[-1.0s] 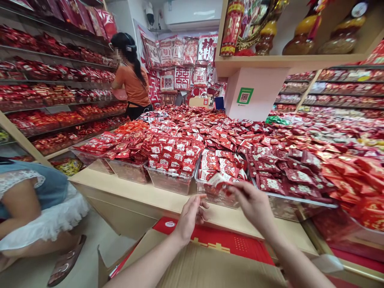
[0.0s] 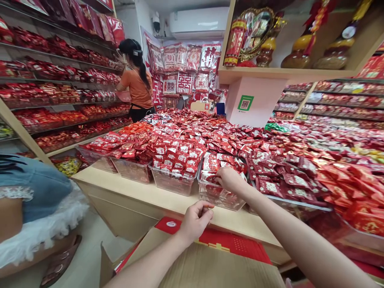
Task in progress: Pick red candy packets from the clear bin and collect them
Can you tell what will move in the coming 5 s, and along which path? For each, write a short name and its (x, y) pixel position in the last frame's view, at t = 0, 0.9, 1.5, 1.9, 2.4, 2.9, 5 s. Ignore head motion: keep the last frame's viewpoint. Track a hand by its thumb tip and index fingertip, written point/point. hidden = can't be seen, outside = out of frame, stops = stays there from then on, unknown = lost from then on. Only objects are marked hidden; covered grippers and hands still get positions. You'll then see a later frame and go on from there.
left hand: (213, 211)/(214, 209) (214, 213)/(216, 212) (215, 216)/(217, 214) (215, 217)/(217, 216) (215, 216)/(217, 216) (215, 217)/(217, 217) (220, 249)/(222, 249)
right hand: (216, 179)/(218, 181) (223, 168)/(222, 168) (219, 174)/(219, 176) (218, 173)/(218, 178) (221, 173)/(219, 176) (214, 177)/(213, 175) unknown

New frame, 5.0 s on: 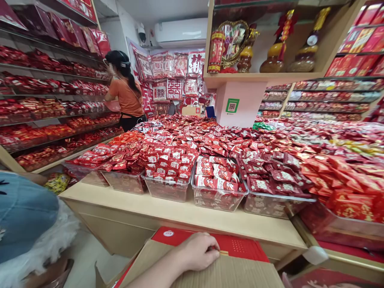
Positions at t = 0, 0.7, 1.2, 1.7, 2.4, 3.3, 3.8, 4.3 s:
red and white candy packet: hidden hidden (218, 211) (220, 212) (215, 206) (209, 204) (211, 223) (220, 172)
left hand: (218, 254)/(220, 253) (219, 252)/(219, 249) (218, 195)/(218, 192) (216, 198)/(214, 194) (222, 215)/(214, 200) (207, 197)/(200, 181) (218, 236)/(214, 193) (205, 200)/(206, 183)

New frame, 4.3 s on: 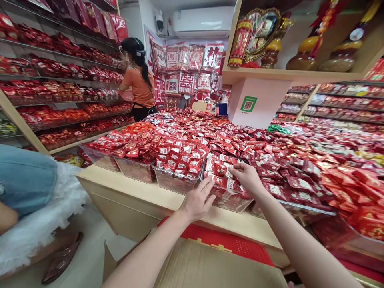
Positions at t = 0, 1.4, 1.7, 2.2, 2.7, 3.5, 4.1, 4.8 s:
red and white candy packet: (232, 170) (227, 163) (217, 164) (215, 169) hidden hidden hidden hidden
left hand: (214, 197)/(216, 180) (215, 200)/(216, 183) (215, 201)/(216, 182) (214, 201)/(216, 182) (214, 199)/(216, 181) (213, 198)/(214, 180) (213, 199)/(214, 179) (212, 193)/(200, 170)
right hand: (230, 168)/(233, 169) (229, 166)/(227, 161) (218, 163)/(216, 163) (218, 167)/(213, 168) (218, 169)/(217, 170) (219, 178)/(218, 175) (217, 160)/(216, 159) (226, 167)/(222, 167)

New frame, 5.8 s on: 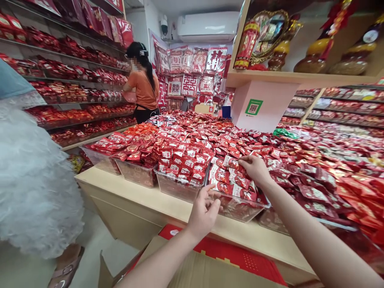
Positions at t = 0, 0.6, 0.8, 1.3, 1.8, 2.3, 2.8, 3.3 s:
red and white candy packet: (242, 165) (228, 166) (228, 164) (226, 164) (224, 164) hidden hidden hidden
left hand: (219, 200)/(215, 186) (218, 205)/(218, 189) (218, 205)/(218, 189) (217, 206)/(219, 190) (217, 206)/(220, 191) (216, 206)/(220, 191) (218, 206)/(222, 193) (219, 213)/(223, 201)
right hand: (237, 163)/(237, 162) (226, 164)/(226, 166) (224, 169)/(230, 174) (221, 170)/(231, 175) (220, 166)/(230, 170) (217, 169)/(230, 172) (236, 171)/(241, 174) (239, 181)/(239, 180)

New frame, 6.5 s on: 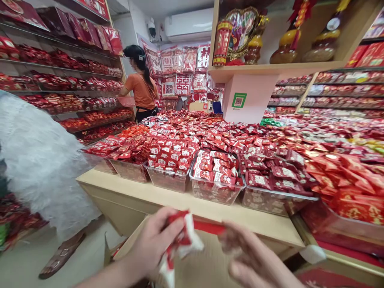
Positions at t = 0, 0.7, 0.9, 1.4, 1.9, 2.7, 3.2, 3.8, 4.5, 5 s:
red and white candy packet: (185, 230) (213, 192) (213, 193) (212, 197) (211, 200) (210, 199) (210, 194) (197, 191) (192, 189) (195, 221)
red and white candy packet: (167, 266) (207, 235) (204, 233) (196, 219) (194, 223) (195, 219) (194, 213) (196, 212) (209, 198) (206, 195)
left hand: (190, 213)/(190, 218) (219, 206)/(216, 214) (215, 204)/(216, 210) (203, 197)/(207, 184) (208, 198)/(208, 205) (202, 191)/(202, 203) (194, 185)/(200, 194) (193, 186)/(195, 196) (189, 180)/(191, 181) (211, 200)/(210, 199)
right hand: (228, 250)/(221, 212) (219, 195)/(219, 196) (218, 197)/(217, 197) (216, 199)/(217, 193) (212, 203)/(214, 196) (213, 201)/(215, 198) (216, 198)/(218, 197) (199, 225)/(202, 210) (213, 202)/(212, 203) (212, 201)/(212, 203)

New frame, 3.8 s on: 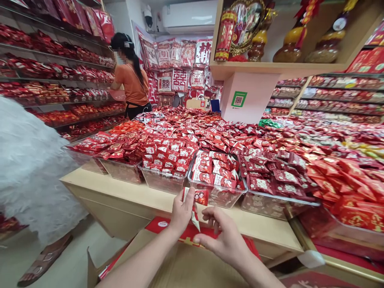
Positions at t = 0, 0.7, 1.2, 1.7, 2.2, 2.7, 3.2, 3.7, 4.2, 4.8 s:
red and white candy packet: (197, 196) (191, 194) (195, 230) (193, 230) (192, 230) (194, 233) (197, 231) (192, 232) (195, 235) (203, 219)
red and white candy packet: (196, 218) (210, 203) (207, 201) (207, 203) (207, 204) (212, 204) (217, 202) (210, 215) (211, 210) (210, 204)
left hand: (193, 190)/(194, 200) (188, 184)/(190, 184) (212, 206)/(211, 204) (213, 209)/(212, 206) (213, 212)/(214, 205) (214, 210)/(216, 208) (212, 207)/(212, 215) (208, 204)/(213, 203) (214, 215)/(207, 186) (210, 208)/(211, 205)
right hand: (199, 234)/(202, 217) (215, 209)/(213, 209) (214, 208)/(212, 209) (215, 207)/(212, 207) (214, 207)/(212, 207) (218, 204)/(217, 203) (218, 205)/(217, 199) (213, 219)/(206, 208) (217, 204)/(218, 199) (213, 210)/(210, 207)

